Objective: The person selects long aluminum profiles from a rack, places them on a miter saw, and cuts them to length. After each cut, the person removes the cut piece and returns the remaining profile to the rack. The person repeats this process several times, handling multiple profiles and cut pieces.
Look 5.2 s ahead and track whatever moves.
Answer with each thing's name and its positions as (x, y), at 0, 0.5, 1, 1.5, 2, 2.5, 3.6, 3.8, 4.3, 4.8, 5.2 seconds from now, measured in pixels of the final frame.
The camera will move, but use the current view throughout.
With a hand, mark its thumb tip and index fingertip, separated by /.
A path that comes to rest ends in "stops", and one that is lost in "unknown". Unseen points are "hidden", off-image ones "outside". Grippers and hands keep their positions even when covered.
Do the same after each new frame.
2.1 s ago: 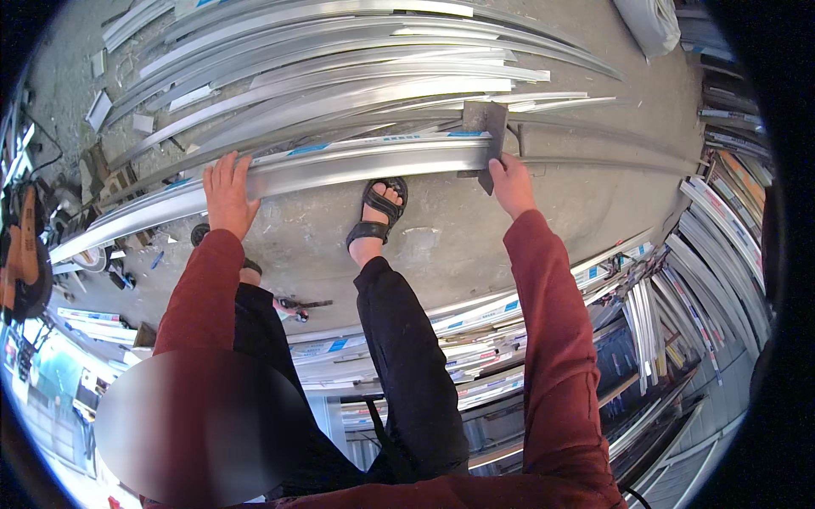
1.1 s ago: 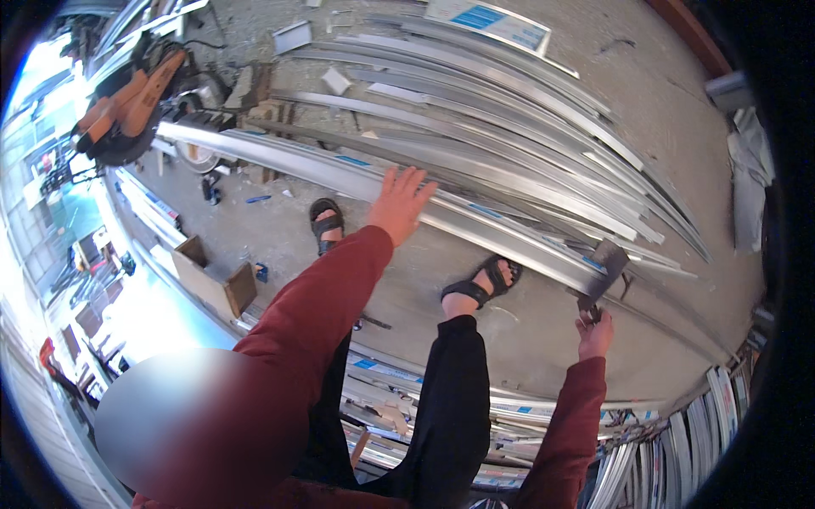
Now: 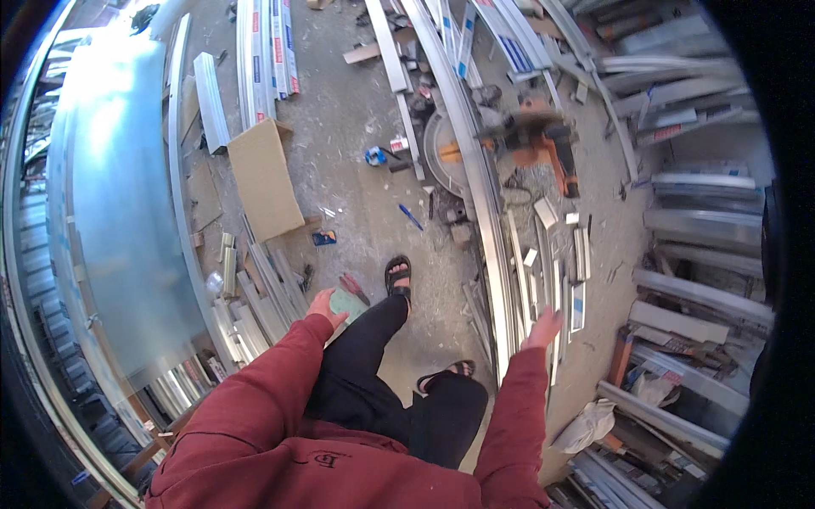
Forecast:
long silver aluminum profile: (475, 165) (475, 165) (475, 165) (445, 72) (444, 77) (442, 68) (442, 66) (443, 67) (443, 66) (445, 70) (448, 72)
orange and gray miter saw: (525, 137) (523, 131) (527, 138) (519, 121) (474, 127) (475, 133) (477, 136) stops
left hand: (347, 314)/(334, 287) (288, 232)/(275, 220) (336, 93)/(331, 80) (436, 90)/(453, 70) (440, 92)/(460, 81) stops
right hand: (550, 307)/(560, 308) (554, 129)/(572, 141) (561, 152)/(571, 156) (544, 136)/(561, 146) (456, 151)/(488, 151) (461, 155)/(489, 159) (458, 159)/(486, 161) (461, 157)/(488, 159) (457, 159)/(483, 161) (451, 161)/(478, 163) (448, 159)/(477, 164)

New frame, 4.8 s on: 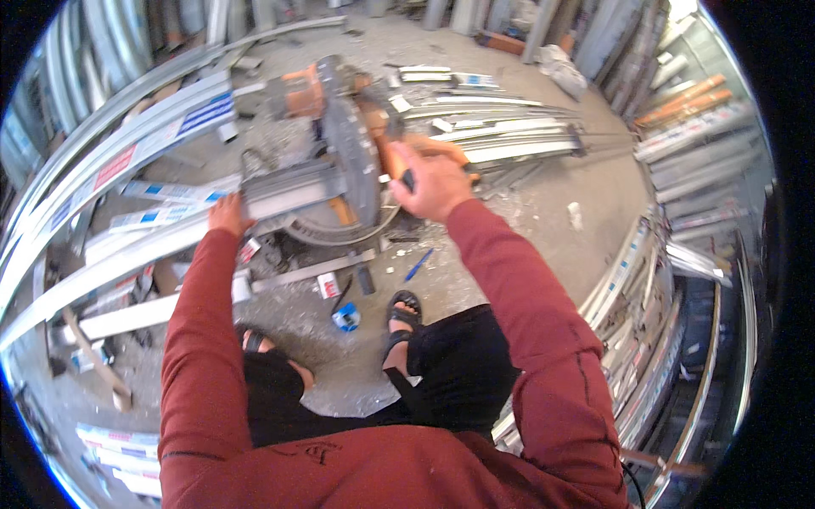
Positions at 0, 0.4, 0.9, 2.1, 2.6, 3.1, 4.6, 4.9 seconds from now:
long silver aluminum profile: (223, 216) (226, 213) (225, 211) (203, 222) (204, 215) (194, 235) (227, 255) (246, 257)
orange and gray miter saw: (354, 146) (354, 148) (355, 147) (358, 151) (346, 111) (355, 67) stops
cut silver aluminum profile piece: hidden hidden hidden hidden hidden (448, 160) (583, 246) (621, 239)
left hand: (253, 224)/(238, 192) (251, 226)/(238, 194) (252, 226)/(238, 195) (238, 248)/(204, 226) (242, 235)/(224, 244) (202, 239)/(205, 240) (227, 261)/(232, 253) (272, 258)/(278, 253)
right hand: (398, 184)/(401, 145) (395, 188)/(402, 147) (394, 190)/(400, 149) (392, 208)/(399, 165) (438, 90)/(436, 77) (413, 174)/(413, 188) (612, 257)/(604, 245) (651, 259)/(645, 252)

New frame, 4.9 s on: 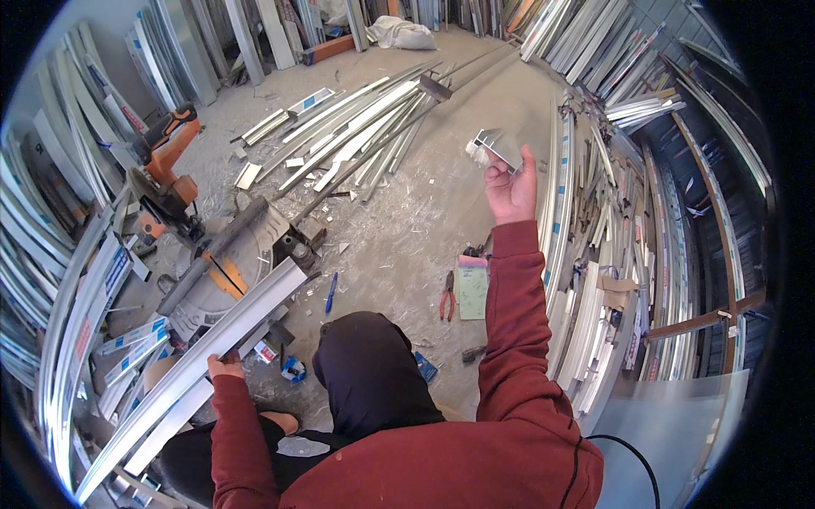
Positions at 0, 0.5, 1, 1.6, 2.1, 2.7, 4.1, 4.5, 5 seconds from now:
long silver aluminum profile: (195, 360) (196, 368) (239, 350) (287, 318) (283, 307) (253, 272) (249, 252) (228, 272) (205, 284)
orange and gray miter saw: (163, 188) (163, 188) (163, 188) (163, 188) (163, 188) (163, 188) (163, 188) (177, 211) (175, 227)
cut silver aluminum profile piece: (500, 149) (439, 205) (424, 211) stops
left hand: (212, 352)/(217, 345) (216, 353)/(221, 349) (262, 335)/(272, 333) (191, 390)/(203, 377) (171, 389)/(175, 380) (165, 386)/(168, 380) (176, 351)/(185, 342) (175, 340)/(183, 333) (167, 340)/(174, 333)
right hand: (524, 147)/(512, 145) (427, 250)/(420, 247) (328, 297)/(323, 306) (382, 244)/(375, 247) (344, 260)/(338, 262) (315, 209)/(323, 204) (162, 137)/(168, 118) (160, 185)/(184, 165) (174, 233)/(191, 218)

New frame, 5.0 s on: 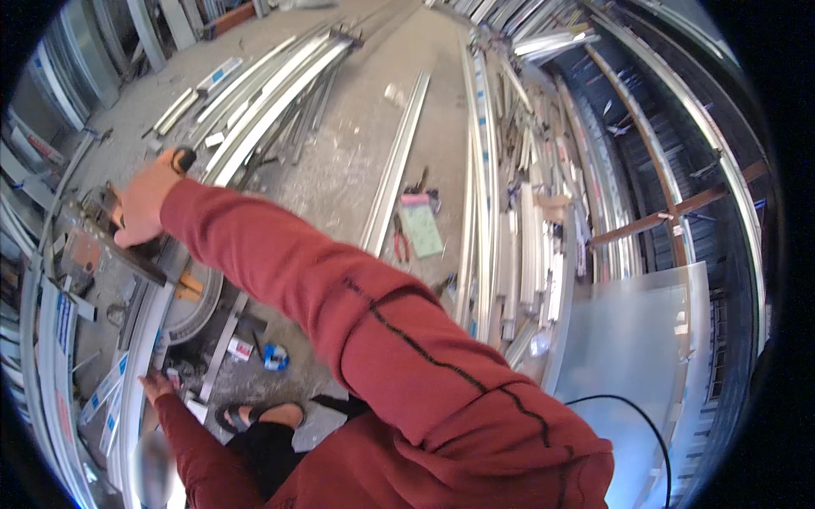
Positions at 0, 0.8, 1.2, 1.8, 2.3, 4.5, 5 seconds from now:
long silver aluminum profile: (159, 293) (168, 291) (168, 292) (168, 293) (167, 294) (144, 368) (139, 403)
orange and gray miter saw: (121, 235) (127, 226) (134, 231) (140, 232) (139, 234) (101, 193) (101, 193)
left hand: (141, 368)/(145, 358) (147, 361)/(151, 353) (149, 362)/(154, 353) (146, 361)/(152, 352) (146, 363)/(152, 353) (149, 361)/(160, 362) (146, 382)/(158, 381)
right hand: (126, 239)/(141, 216) (147, 247)/(175, 220) (171, 248)/(196, 225) (175, 255)/(198, 232) (180, 256)/(201, 234) (170, 136)/(160, 120) (229, 202)/(239, 212)

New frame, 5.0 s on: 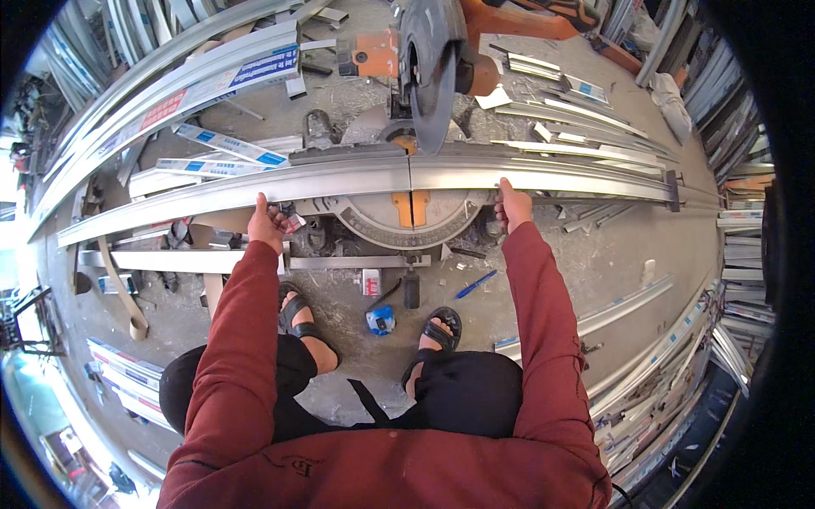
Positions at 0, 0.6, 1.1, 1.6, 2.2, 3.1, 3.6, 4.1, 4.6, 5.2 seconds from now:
cut silver aluminum profile piece: (541, 176) (556, 268) (598, 330) (600, 342) (723, 371) hidden hidden hidden (761, 305) (761, 302)
left hand: (259, 193)/(269, 204) (275, 230)/(289, 233) (307, 275)/(307, 286) (371, 383)/(363, 389) (587, 374)/(574, 357) (719, 170)/(710, 167) (721, 187)/(716, 187) (736, 185)/(732, 185) (742, 204)/(739, 203) (745, 213)/(742, 213)
right hand: (502, 182)/(498, 198) (515, 293)/(500, 284) (560, 345)/(548, 345) (565, 365)/(554, 365) (715, 415)/(709, 403) unknown

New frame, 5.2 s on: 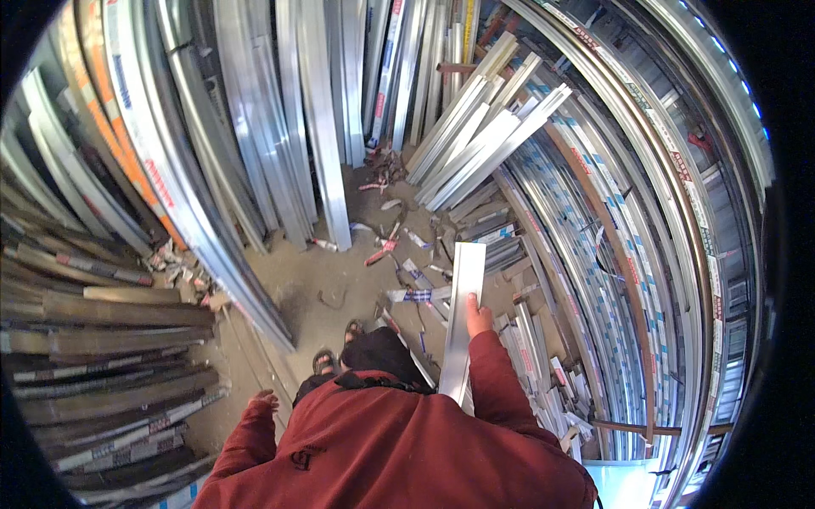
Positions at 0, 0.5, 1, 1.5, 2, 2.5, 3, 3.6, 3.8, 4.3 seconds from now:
cut silver aluminum profile piece: (461, 321) (488, 176) (488, 71) (438, 36) (420, 31) (400, 26) (388, 21) (385, 22) (391, 22) (379, 18)
shiny grooved aluminum profile: hidden hidden hidden hidden outside outside (416, 8) (434, 14) (431, 6) (429, 23)
left hand: (271, 393)/(270, 388) (298, 308)/(300, 311) (329, 225)/(332, 227) (331, 148)/(336, 154) (355, 100)/(353, 105) (400, 18)/(394, 19) (387, 14)/(380, 18) (385, 16)/(379, 19) (391, 17)/(385, 19) (380, 14)/(372, 16)
right hand: (471, 293)/(472, 309) (504, 148)/(499, 162) (506, 63)/(501, 68) (448, 29)/(444, 35) (427, 16)/(424, 23) (410, 13)/(405, 18) (405, 12)/(421, 9) (426, 17)/(436, 17) (423, 11)/(431, 5) (418, 35)/(420, 37)

